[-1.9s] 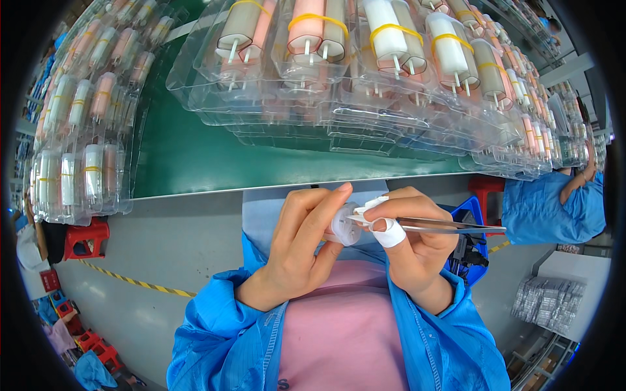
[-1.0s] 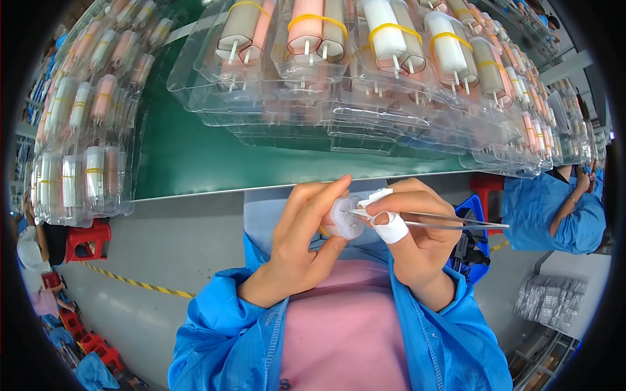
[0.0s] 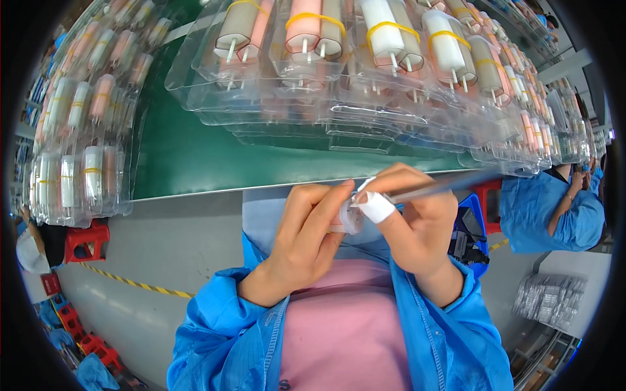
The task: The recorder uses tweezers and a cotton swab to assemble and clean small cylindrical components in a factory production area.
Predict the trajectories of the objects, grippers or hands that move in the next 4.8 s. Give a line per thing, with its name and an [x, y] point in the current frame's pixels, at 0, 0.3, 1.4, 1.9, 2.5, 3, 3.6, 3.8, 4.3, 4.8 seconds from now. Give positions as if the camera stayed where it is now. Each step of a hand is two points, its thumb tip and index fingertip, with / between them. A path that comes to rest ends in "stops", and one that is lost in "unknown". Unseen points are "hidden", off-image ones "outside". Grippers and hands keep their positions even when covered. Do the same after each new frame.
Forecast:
metal tweezers: [426, 188] [429, 184] [432, 213] [438, 218] [429, 225] [425, 222] [426, 220] [425, 223] [425, 226] [427, 199]
rubber-banded bundle of three cylinders: [344, 216] [340, 226] [335, 229] [340, 229] [343, 232] [342, 233] [340, 228] stops
left hand: [341, 226]/[348, 184] [336, 227]/[344, 191] [354, 244]/[338, 196] [355, 250]/[348, 195] [354, 247]/[349, 197] [350, 244]/[350, 198] [350, 238]/[346, 194] [346, 238]/[348, 195] [344, 238]/[348, 197] [347, 243]/[350, 199]
right hand: [364, 203]/[363, 196] [379, 206]/[372, 197] [395, 219]/[395, 194] [390, 221]/[392, 196] [374, 231]/[379, 210] [370, 230]/[376, 210] [372, 224]/[375, 209] [371, 226]/[374, 211] [367, 227]/[371, 212] [369, 216]/[368, 207]

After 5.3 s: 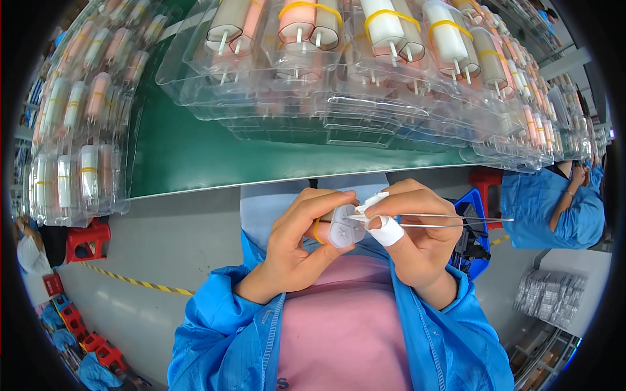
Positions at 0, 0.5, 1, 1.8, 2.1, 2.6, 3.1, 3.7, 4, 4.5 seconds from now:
metal tweezers: [430, 220] [432, 201] [429, 221] [427, 225] [426, 226] [426, 224] [417, 221] [435, 214] [434, 222] [430, 221]
rubber-banded bundle of three cylinders: [338, 227] [330, 225] [341, 215] [344, 217] [343, 217] [342, 216] [340, 213] [342, 215] [341, 216] [329, 222]
left hand: [351, 244]/[350, 195] [354, 245]/[334, 182] [347, 235]/[343, 186] [350, 238]/[346, 189] [351, 239]/[346, 191] [348, 236]/[343, 189] [348, 234]/[345, 187] [350, 236]/[348, 185] [349, 237]/[347, 186] [348, 235]/[326, 199]
right hand: [370, 223]/[371, 209] [386, 212]/[387, 184] [371, 226]/[378, 205] [367, 226]/[373, 208] [366, 227]/[371, 210] [366, 225]/[370, 207] [363, 221]/[362, 206] [376, 218]/[382, 202] [369, 223]/[372, 206] [369, 225]/[375, 207]

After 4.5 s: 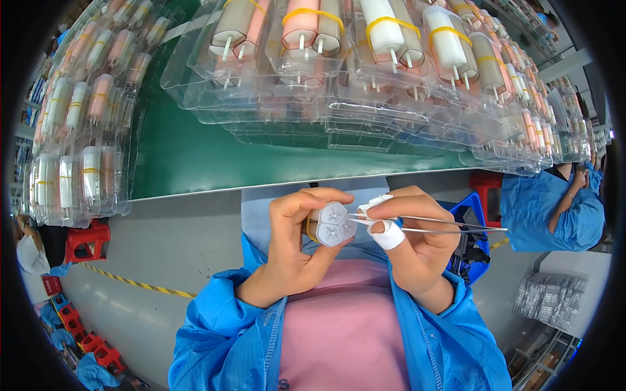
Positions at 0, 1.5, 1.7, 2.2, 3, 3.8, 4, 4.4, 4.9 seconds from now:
metal tweezers: [428, 224] [440, 218] [434, 232] [427, 246] [428, 241] [433, 229] [432, 224] [447, 216] [444, 207]
rubber-banded bundle of three cylinders: [330, 225] [341, 228] [342, 233] [340, 234] [340, 234] [344, 237] [343, 234] [321, 221] outside
left hand: [348, 238]/[326, 202] [360, 253]/[343, 196] [358, 246]/[348, 204] [349, 244]/[346, 207] [347, 242]/[347, 207] [337, 233]/[352, 208] [342, 233]/[351, 206] [350, 241]/[318, 181] outside
right hand: [369, 228]/[375, 210] [384, 227]/[392, 205] [371, 240]/[381, 218] [360, 243]/[370, 226] [362, 238]/[367, 223] [369, 231]/[372, 218] [370, 230]/[373, 217] [392, 225]/[399, 208] [404, 219]/[404, 206]

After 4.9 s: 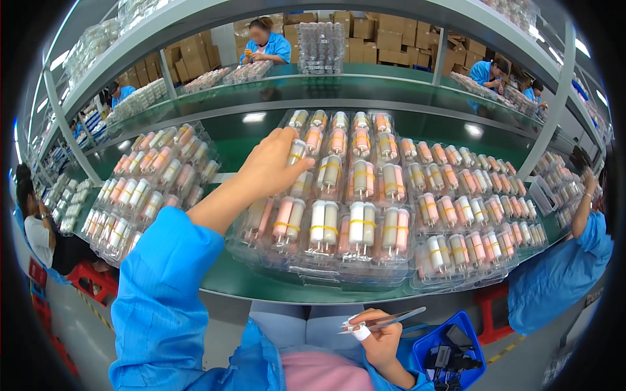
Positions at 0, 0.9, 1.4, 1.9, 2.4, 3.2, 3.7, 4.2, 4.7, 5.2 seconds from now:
metal tweezers: [383, 322] [384, 321] [366, 312] [338, 324] [335, 324] [340, 326] [338, 327] [339, 313] [341, 323] [340, 326]
rubber-banded bundle of three cylinders: [295, 153] [298, 167] [299, 175] hidden hidden hidden hidden hidden hidden hidden
rubber-banded bundle of three cylinders: [330, 173] [312, 150] [289, 318] [296, 323] stops
left hand: [309, 165]/[295, 142] [323, 161]/[317, 129] [299, 335]/[296, 300] [304, 337]/[304, 305] stops
right hand: [351, 328]/[352, 321] [353, 326]/[354, 317] [342, 318]/[342, 308] [306, 332]/[311, 318] [303, 330]/[306, 317] [307, 326]/[308, 318] [306, 327]/[308, 318] [305, 321]/[304, 314] [308, 328]/[311, 317] [305, 329]/[307, 319]

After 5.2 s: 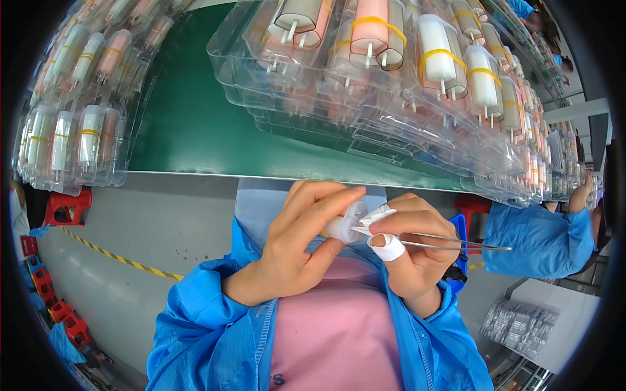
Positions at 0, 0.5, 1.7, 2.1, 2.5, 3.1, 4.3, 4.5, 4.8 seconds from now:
metal tweezers: [430, 240] [441, 233] [435, 240] [435, 239] [431, 244] [444, 233] [432, 233] stops
left hand: [338, 238]/[360, 191] [348, 239]/[357, 197] [353, 246]/[361, 201] [353, 247]/[362, 201] [349, 243]/[358, 203] [354, 252]/[362, 197] [344, 237]/[358, 189] stops
right hand: [364, 239]/[373, 223] [378, 231]/[388, 216] [368, 235]/[380, 221] [370, 236]/[381, 221] [365, 236]/[372, 222] [380, 233]/[392, 214] [376, 231]/[385, 212] [373, 230]/[380, 213] [374, 232]/[380, 217]

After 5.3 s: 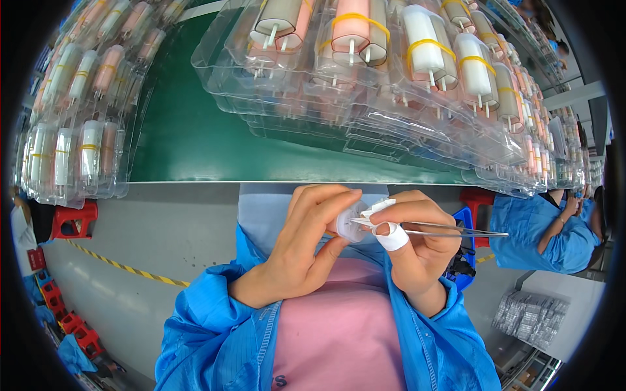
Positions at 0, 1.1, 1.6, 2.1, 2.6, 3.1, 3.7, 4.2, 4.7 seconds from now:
metal tweezers: [429, 229] [427, 228] [438, 224] [437, 228] [434, 203] [441, 224] [435, 227] stops

